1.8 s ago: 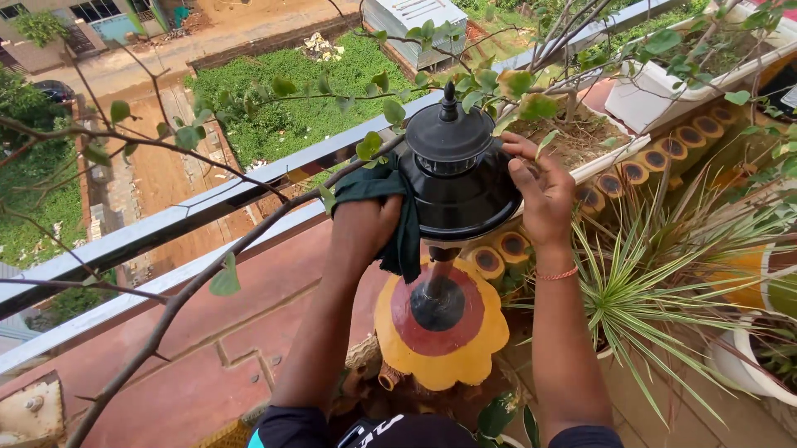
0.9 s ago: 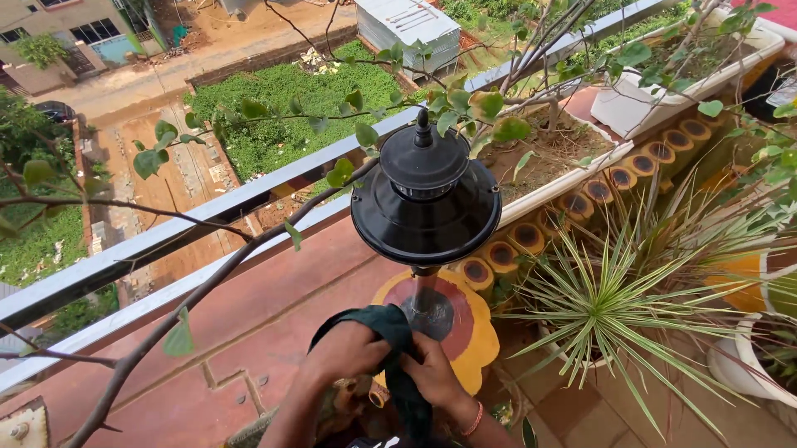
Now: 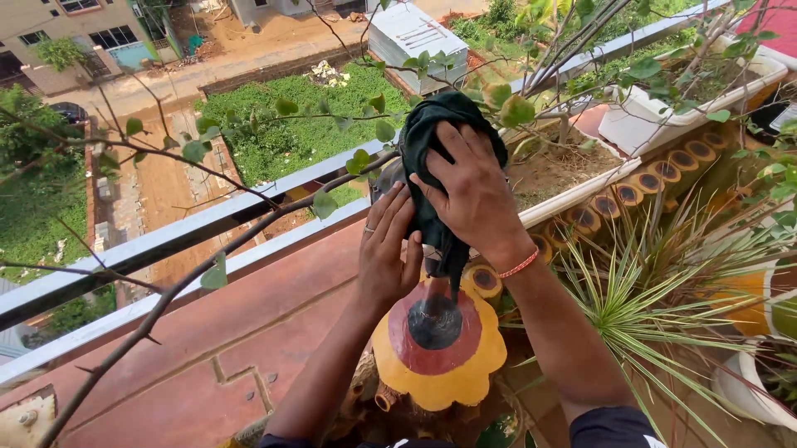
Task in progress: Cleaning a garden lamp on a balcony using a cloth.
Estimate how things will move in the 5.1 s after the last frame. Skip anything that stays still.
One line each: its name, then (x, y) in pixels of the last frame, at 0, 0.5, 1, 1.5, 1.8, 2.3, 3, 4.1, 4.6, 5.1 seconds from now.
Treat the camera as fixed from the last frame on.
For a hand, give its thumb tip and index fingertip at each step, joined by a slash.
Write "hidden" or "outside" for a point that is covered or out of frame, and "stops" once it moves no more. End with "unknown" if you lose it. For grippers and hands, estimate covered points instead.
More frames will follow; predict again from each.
dark green cloth: (438, 162) (495, 223) (452, 198) (439, 204) (444, 200) (443, 202) (443, 192) (544, 250) (498, 208) (486, 176)
left hand: (417, 232)/(415, 197) (418, 248)/(421, 209) (403, 238)/(365, 197) (371, 201)/(393, 189) (372, 201)/(394, 193) (400, 226)/(372, 196) (385, 187)/(398, 182) (406, 257)/(368, 229) (464, 179)/(441, 133) (473, 185)/(442, 156)
right hand: (418, 177)/(424, 156) (505, 226)/(524, 217) (439, 183)/(463, 145) (431, 182)/(450, 153) (421, 160)/(440, 128) (442, 161)/(469, 142) (444, 165)/(458, 146) (588, 242)/(578, 222) (506, 164)/(500, 153) (473, 134)/(450, 122)

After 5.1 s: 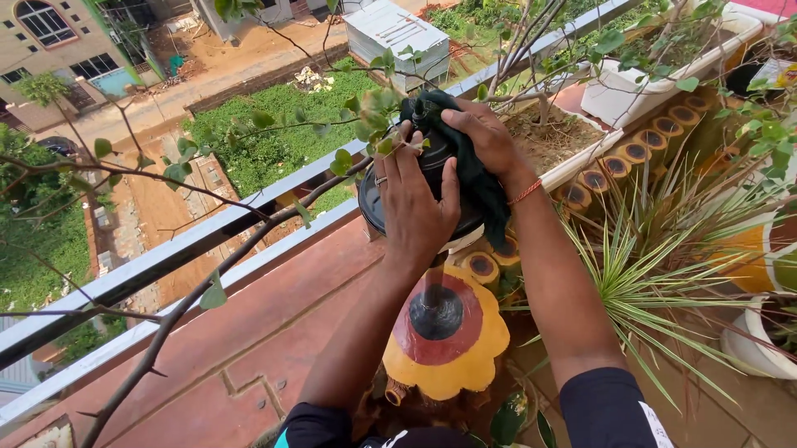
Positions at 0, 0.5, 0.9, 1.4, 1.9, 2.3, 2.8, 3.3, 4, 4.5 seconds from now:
dark green cloth: (466, 152) (479, 163) (577, 242) (432, 278) (500, 241) (453, 293) (432, 304) (434, 277) (439, 279) (454, 298)
left hand: (451, 161)/(416, 135) (462, 170)/(434, 154) (411, 285)/(412, 274) (417, 297)/(407, 257) (450, 338)/(452, 305) (445, 333)/(447, 319) (423, 336)/(427, 319) (420, 277)/(427, 256) (422, 286)/(419, 244) (418, 316)/(418, 291)
right hand: (447, 111)/(423, 101) (487, 130)/(482, 127) (640, 233)/(605, 197) (432, 264)/(440, 252) (523, 236)/(512, 225) (474, 288)/(469, 289) (437, 317)/(442, 304) (429, 277)/(449, 253) (435, 290)/(439, 277) (455, 304)/(456, 290)

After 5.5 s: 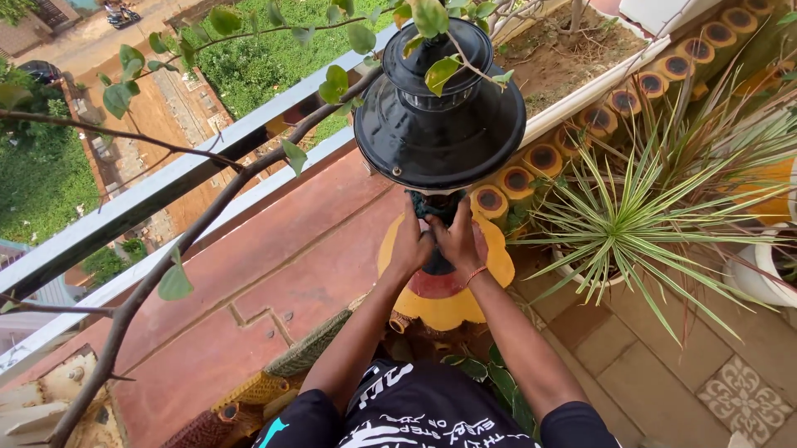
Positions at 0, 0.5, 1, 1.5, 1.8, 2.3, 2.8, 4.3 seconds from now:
dark green cloth: (436, 209) (426, 232) (434, 232) (472, 337) outside outside outside hidden
left hand: (423, 232)/(407, 192) (410, 255)/(409, 226) (416, 259)/(405, 223) (456, 339)/(479, 304) (507, 434)/(518, 423) outside outside unknown
right hand: (428, 217)/(449, 194) (423, 236)/(444, 209) (413, 244)/(425, 227) (470, 349)/(467, 335) outside/(538, 447) outside outside unknown

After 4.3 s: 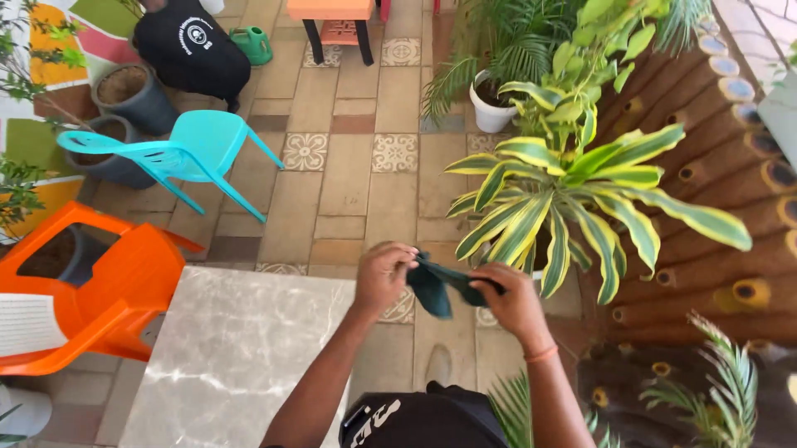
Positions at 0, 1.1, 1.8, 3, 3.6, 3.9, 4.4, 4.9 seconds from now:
dark green cloth: (438, 284) (403, 51) outside outside outside outside outside outside
left hand: (410, 260)/(411, 261) (384, 63)/(379, 59) outside outside outside outside outside outside
right hand: (479, 278)/(478, 267) (422, 25)/(424, 19) outside outside outside outside outside outside

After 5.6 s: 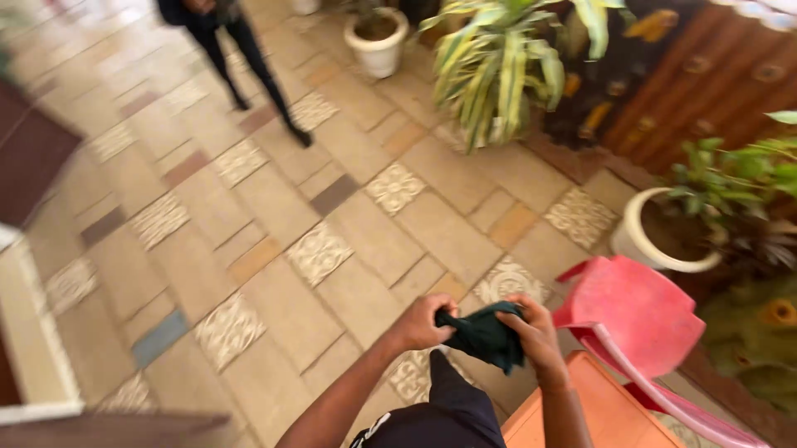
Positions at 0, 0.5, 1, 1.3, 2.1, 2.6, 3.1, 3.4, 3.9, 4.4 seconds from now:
dark green cloth: (486, 333) (572, 179) (598, 64) (612, 47) outside outside outside outside outside outside
left hand: (450, 329)/(449, 319) (509, 154)/(505, 153) (611, 54)/(603, 51) (617, 41)/(616, 32) outside outside outside outside outside outside
right hand: (500, 315)/(503, 304) (626, 176)/(630, 172) (592, 91)/(603, 76) (636, 60)/(637, 53) outside outside outside outside outside outside

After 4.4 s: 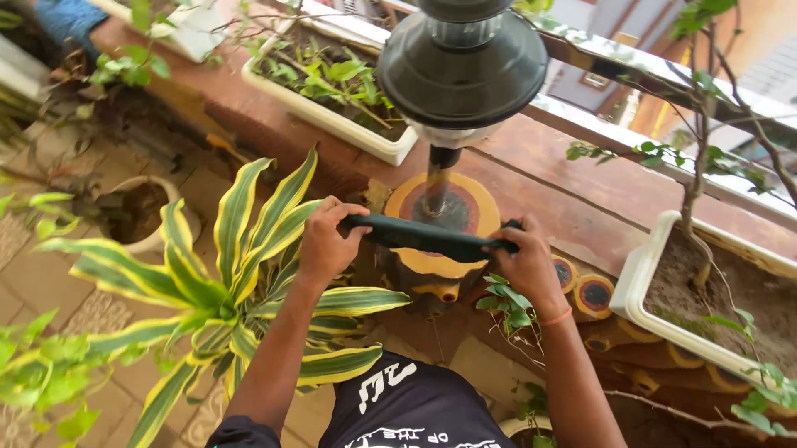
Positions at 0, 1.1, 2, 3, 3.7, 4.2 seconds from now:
dark green cloth: (428, 238) (432, 159) (444, 149) (451, 148) (458, 131) (439, 121)
left hand: (370, 234)/(367, 208) (414, 181)/(412, 147) (427, 144)/(425, 137) (453, 177)/(440, 137) (462, 134)/(470, 147) (404, 90)/(407, 74)
right hand: (483, 256)/(483, 239) (446, 170)/(456, 152) (455, 155)/(453, 154) (469, 119)/(466, 108) (469, 111)/(463, 111) (438, 140)/(452, 121)

